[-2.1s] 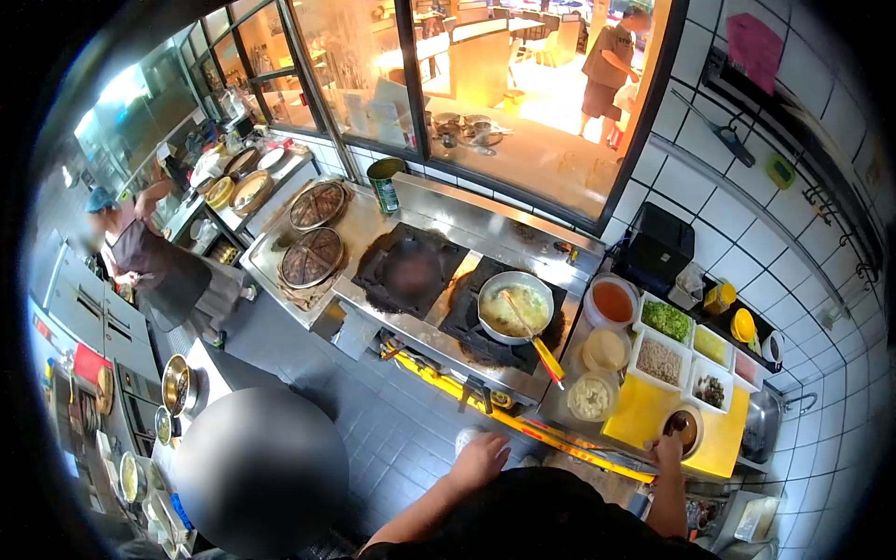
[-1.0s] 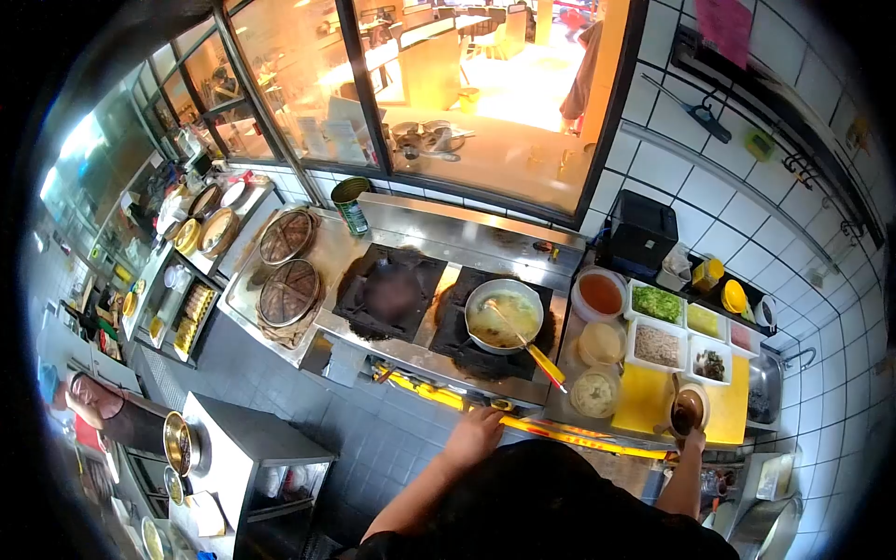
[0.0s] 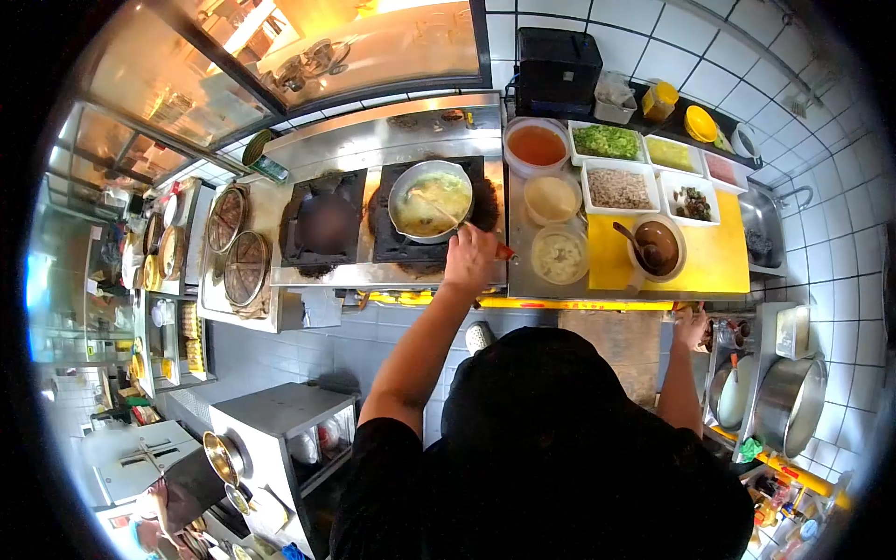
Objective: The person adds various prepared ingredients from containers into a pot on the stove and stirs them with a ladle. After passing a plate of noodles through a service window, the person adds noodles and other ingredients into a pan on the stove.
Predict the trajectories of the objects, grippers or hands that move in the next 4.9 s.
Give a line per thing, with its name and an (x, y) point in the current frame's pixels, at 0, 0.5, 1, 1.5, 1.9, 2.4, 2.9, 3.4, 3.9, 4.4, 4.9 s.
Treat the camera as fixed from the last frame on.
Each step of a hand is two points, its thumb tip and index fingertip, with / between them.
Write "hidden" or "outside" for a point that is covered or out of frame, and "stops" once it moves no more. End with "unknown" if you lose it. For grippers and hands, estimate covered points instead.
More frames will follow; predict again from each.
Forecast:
metal ladle with yellow handle: (449, 217) (444, 223) (454, 245) (442, 250) (449, 244) (417, 257) (426, 266) (478, 259) (538, 207) (570, 228) (399, 296)
left hand: (485, 253)/(485, 237) (460, 255)/(457, 255) (467, 269)/(465, 266) (459, 266)/(455, 263) (463, 264)/(459, 260) (431, 270)/(431, 254) (443, 316)/(445, 299) (489, 296)/(495, 281) (555, 239)/(557, 228) (570, 276)/(568, 261) (395, 334)/(386, 326)
right hand: (685, 314)/(699, 308) (672, 355)/(682, 358) (661, 359)/(672, 358) (653, 368)/(660, 367) (647, 372)/(656, 369) (640, 375)/(647, 370) (640, 370)/(651, 364) (636, 380)/(646, 373) (635, 402)/(641, 392) (594, 312)/(596, 293) (359, 231)/(359, 210)

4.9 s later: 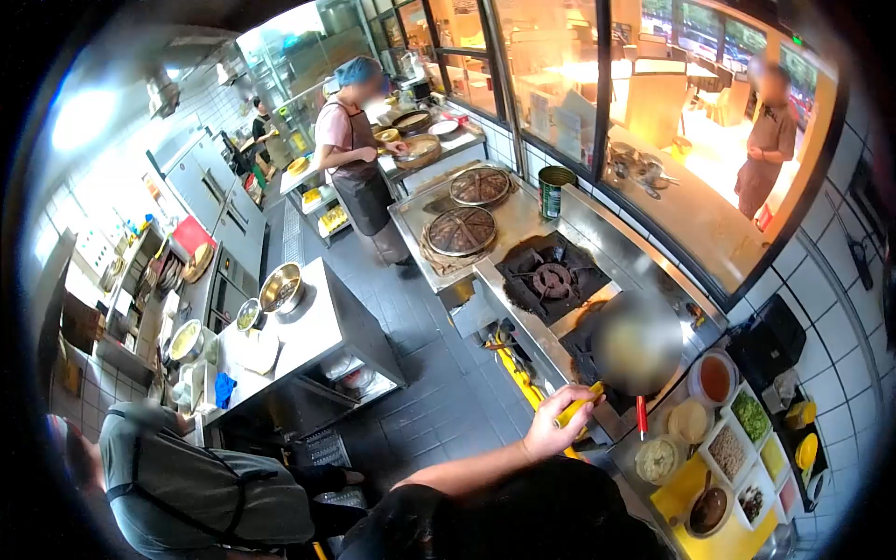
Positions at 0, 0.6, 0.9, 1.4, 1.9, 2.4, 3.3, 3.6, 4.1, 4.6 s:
metal ladle with yellow handle: (599, 388) (602, 358) (606, 363) (589, 367) (600, 370) (592, 373) (586, 374) stops
left hand: (591, 407)/(593, 397) (582, 384)/(585, 374) (585, 387)/(588, 379) (570, 391)/(574, 382) (573, 397)/(576, 392) (566, 400)/(569, 394) (566, 404)/(569, 395) (567, 400)/(570, 392) stops
right hand: (603, 324)/(611, 310) (601, 394)/(607, 384) (605, 440)/(609, 432) (609, 494)/(610, 489) (718, 386)/(752, 336) (751, 262)/(772, 238) (695, 294)/(715, 234) (708, 287)/(729, 245) (710, 282)/(731, 246) (700, 291)/(720, 255)

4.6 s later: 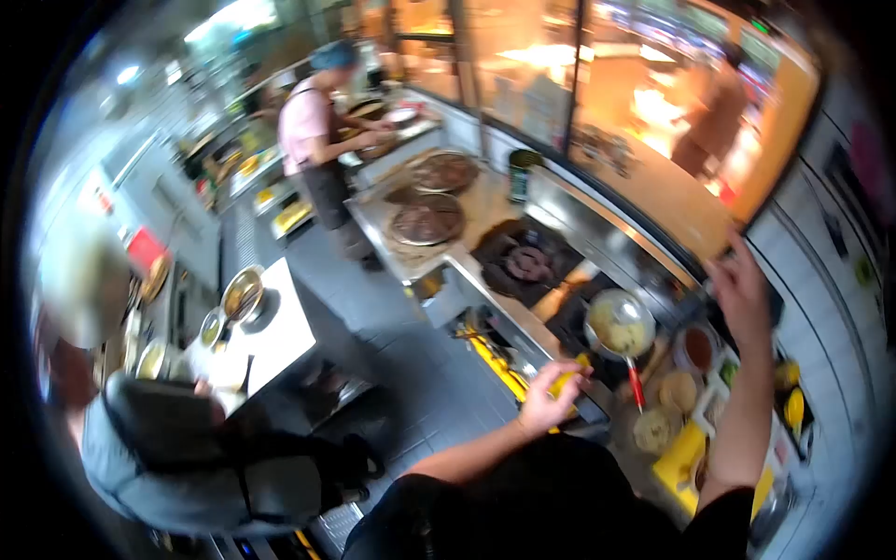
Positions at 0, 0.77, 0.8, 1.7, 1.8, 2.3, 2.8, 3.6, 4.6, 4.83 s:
metal ladle with yellow handle: (591, 354) (662, 341) (669, 348) outside outside outside outside outside (643, 340) (637, 332)
left hand: (579, 379)/(580, 370) (616, 362)/(622, 355) (622, 369)/(628, 362) outside outside outside outside outside (607, 380)/(624, 373) (605, 374)/(620, 367)
right hand: (709, 264)/(721, 230) (611, 490)/(620, 482) (607, 502)/(615, 498) outside outside outside outside outside outside/(568, 554) outside/(593, 553)

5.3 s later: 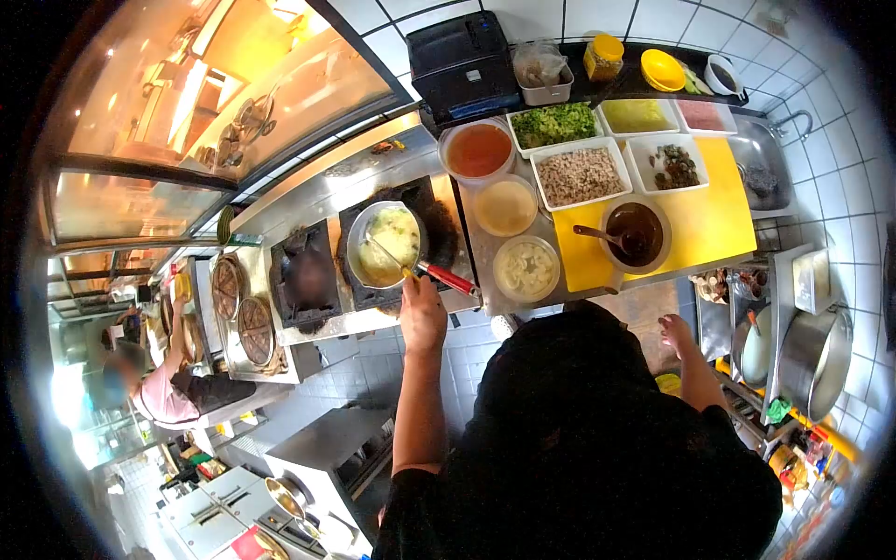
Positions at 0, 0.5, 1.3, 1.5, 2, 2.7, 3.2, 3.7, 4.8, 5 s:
metal ladle with yellow handle: (398, 265) (420, 276) (417, 275) (398, 267) (411, 276) (414, 291) (410, 256) stops
rectangular metal seasoning container: (545, 81) (545, 81) (545, 81) (545, 81) (545, 81) (545, 81) (545, 81) (542, 77) (490, 265) (470, 286)
clear plastic bag of seasoning: (540, 66) (540, 66) (540, 66) (540, 66) (540, 66) (540, 66) (540, 66) (543, 64) (493, 244) (475, 270)
small metal seasoning spoon: hidden hidden hidden hidden hidden hidden hidden hidden (510, 301) (500, 319)
left hand: (430, 291)/(427, 284) (454, 300)/(449, 287) (436, 289)/(436, 281) (425, 285)/(427, 282) (423, 294)/(420, 282) (456, 332)/(446, 313) (472, 269)/(444, 252) (533, 97)/(532, 104) (455, 292)/(454, 281) (430, 315)/(435, 304)
right hand: (659, 322)/(656, 318) (675, 319)/(670, 313) (670, 300)/(669, 300) (672, 306)/(671, 301) (675, 307)/(672, 299) (680, 305)/(679, 291) (676, 310)/(674, 303) (690, 339)/(689, 337) (523, 222)/(529, 218) (510, 245)/(508, 242)

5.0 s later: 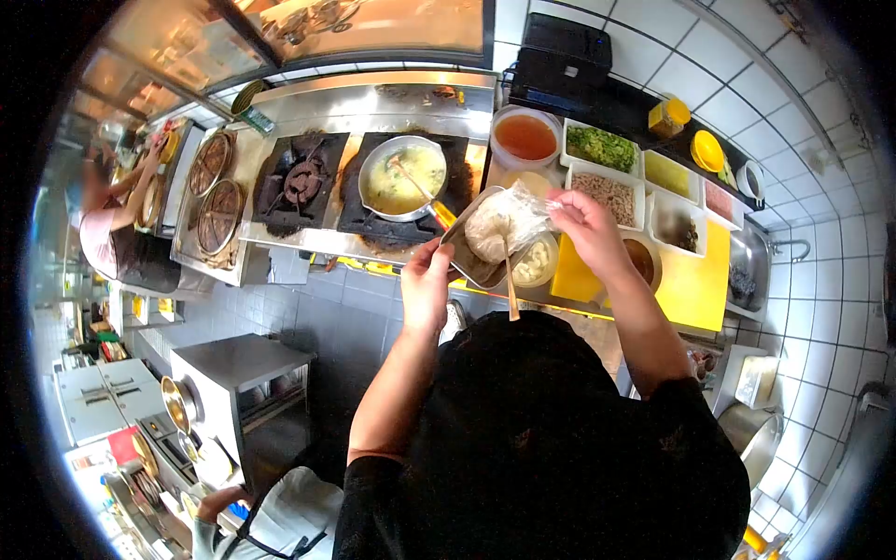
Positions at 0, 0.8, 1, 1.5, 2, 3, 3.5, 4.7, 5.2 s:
rectangular metal seasoning container: (489, 238) (502, 270) (508, 274) (515, 270) (520, 276) (488, 255) (490, 228) (481, 228) (477, 230)
clear plastic bag of seasoning: (505, 223) (524, 273) (531, 272) (534, 266) (535, 279) (496, 261) (504, 240) (497, 236) (494, 241)
small metal seasoning spoon: (510, 277) (470, 305) (470, 306) (471, 294) (483, 292) (444, 264) (464, 257) (462, 253) (457, 259)
left hand: (446, 244)/(451, 239) (466, 243)/(469, 243) (475, 242)/(478, 244) (485, 233)/(485, 242) (497, 241)/(494, 243) (447, 268)/(448, 257) (433, 295)/(437, 281) (436, 261)/(441, 259) (423, 259)/(434, 261)
right hand: (552, 212)/(551, 209) (537, 245)/(527, 238) (547, 226)/(540, 225) (549, 267)/(539, 226) (530, 252)/(522, 237) (498, 227)/(497, 225) (516, 206)/(514, 213) (506, 213)/(515, 205) (506, 221)/(514, 208)

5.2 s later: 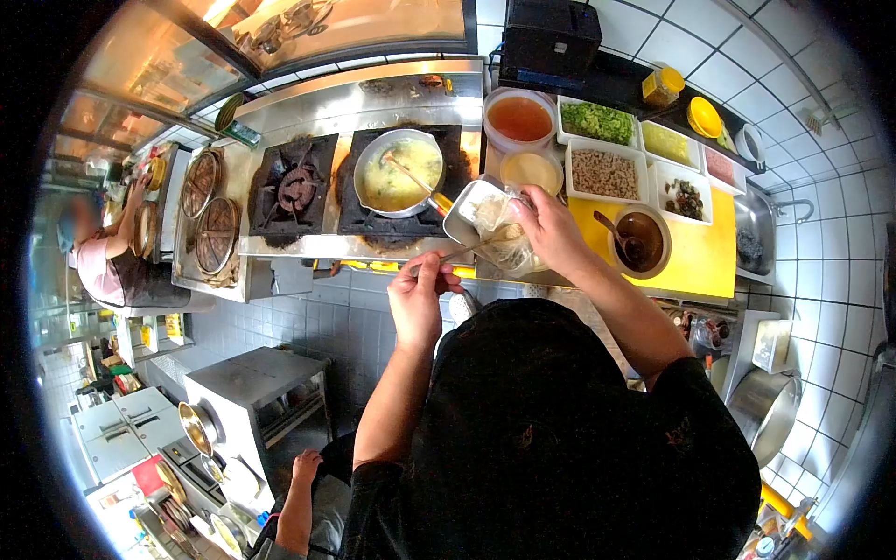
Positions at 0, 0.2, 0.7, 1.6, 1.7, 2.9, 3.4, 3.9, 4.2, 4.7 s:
rectangular metal seasoning container: (483, 218) (480, 226) (487, 215) (500, 215) (501, 214) (479, 213) stops
small metal seasoning spoon: (466, 251) (470, 250) (458, 254) (374, 194) (368, 190) (457, 246) stops
left hand: (431, 255)/(443, 255) (437, 255)/(447, 254) (422, 264)/(432, 261) (349, 220)/(351, 221) (339, 221)/(342, 221) (436, 249)/(446, 248) (433, 247)/(443, 246) (430, 248)/(440, 246) (419, 250)/(429, 248) (415, 251)/(426, 249)
right hand: (513, 206)/(519, 193) (509, 210)/(515, 197) (518, 198)/(522, 192) (525, 193)/(528, 195) (525, 192)/(529, 194) (511, 200)/(516, 187) stops

